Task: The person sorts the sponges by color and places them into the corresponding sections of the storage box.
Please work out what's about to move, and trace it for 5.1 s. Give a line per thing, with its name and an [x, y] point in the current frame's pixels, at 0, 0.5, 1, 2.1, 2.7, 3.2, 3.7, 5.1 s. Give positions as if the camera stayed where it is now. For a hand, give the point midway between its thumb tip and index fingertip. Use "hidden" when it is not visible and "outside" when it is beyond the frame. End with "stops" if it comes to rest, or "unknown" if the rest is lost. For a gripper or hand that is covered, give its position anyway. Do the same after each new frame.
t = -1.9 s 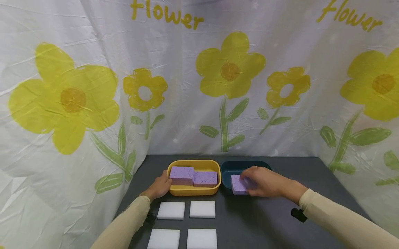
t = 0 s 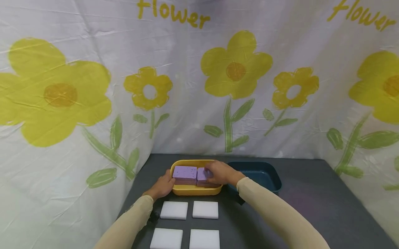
white sponge: [204, 239] [204, 239] [204, 239] [204, 239] [204, 239] [213, 242] [216, 241] [260, 179]
left hand: [170, 175] [170, 176] [169, 173] [200, 178] [214, 240] [213, 244] [215, 244] [255, 180]
right hand: [202, 175] [203, 177] [213, 169] [268, 164] [271, 166] stops

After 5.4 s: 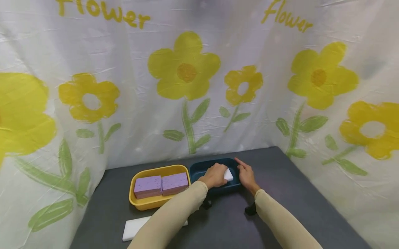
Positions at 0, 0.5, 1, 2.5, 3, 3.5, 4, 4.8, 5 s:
white sponge: [185, 223] [185, 223] [185, 223] [185, 223] [185, 223] [185, 223] [185, 223] [174, 216] [175, 216]
left hand: [223, 176] [226, 178] [228, 177] [217, 177] [204, 191] [195, 204] [185, 216] [173, 219] [173, 220]

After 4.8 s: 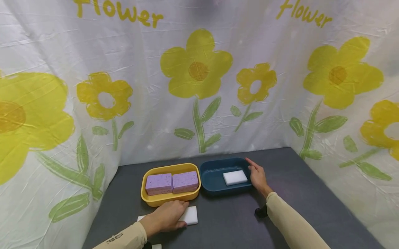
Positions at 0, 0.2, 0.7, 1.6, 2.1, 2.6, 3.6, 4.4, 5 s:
white sponge: [188, 216] [188, 216] [191, 214] [204, 206] [212, 198] [220, 192] [225, 179] [236, 176] [243, 175]
left hand: [183, 217] [183, 218] [186, 216] [197, 207] [203, 197] [210, 192] [217, 180] [227, 178] [234, 176]

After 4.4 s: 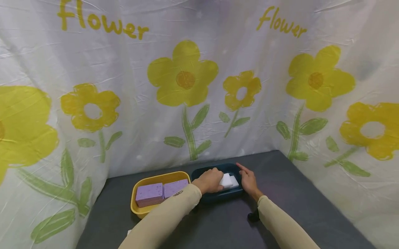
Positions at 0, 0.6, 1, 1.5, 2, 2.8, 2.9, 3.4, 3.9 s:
white sponge: [224, 181] [232, 179] [234, 181] [233, 181] [229, 181] stops
left hand: [219, 183] [225, 182] [227, 183] [229, 179] [232, 178] [232, 186] [231, 186] [220, 190] [201, 202]

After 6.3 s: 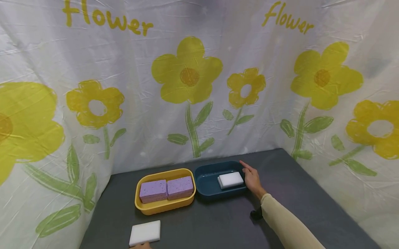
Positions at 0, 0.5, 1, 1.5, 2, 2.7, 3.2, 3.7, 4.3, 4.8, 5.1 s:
white sponge: hidden [161, 246] [173, 228] [187, 198] [197, 181] [212, 168] [216, 176] [216, 181] stops

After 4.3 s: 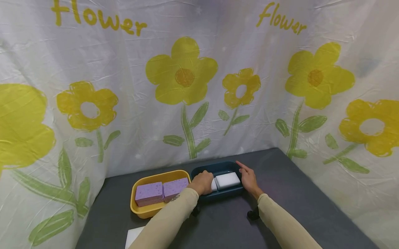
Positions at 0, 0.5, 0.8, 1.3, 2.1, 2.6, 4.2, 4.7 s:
white sponge: [133, 236] [133, 236] [133, 236] [133, 236] [133, 236] [133, 236] hidden [151, 238]
left hand: [207, 186] [208, 186] [209, 186] [209, 185] [206, 184] [199, 192] unknown

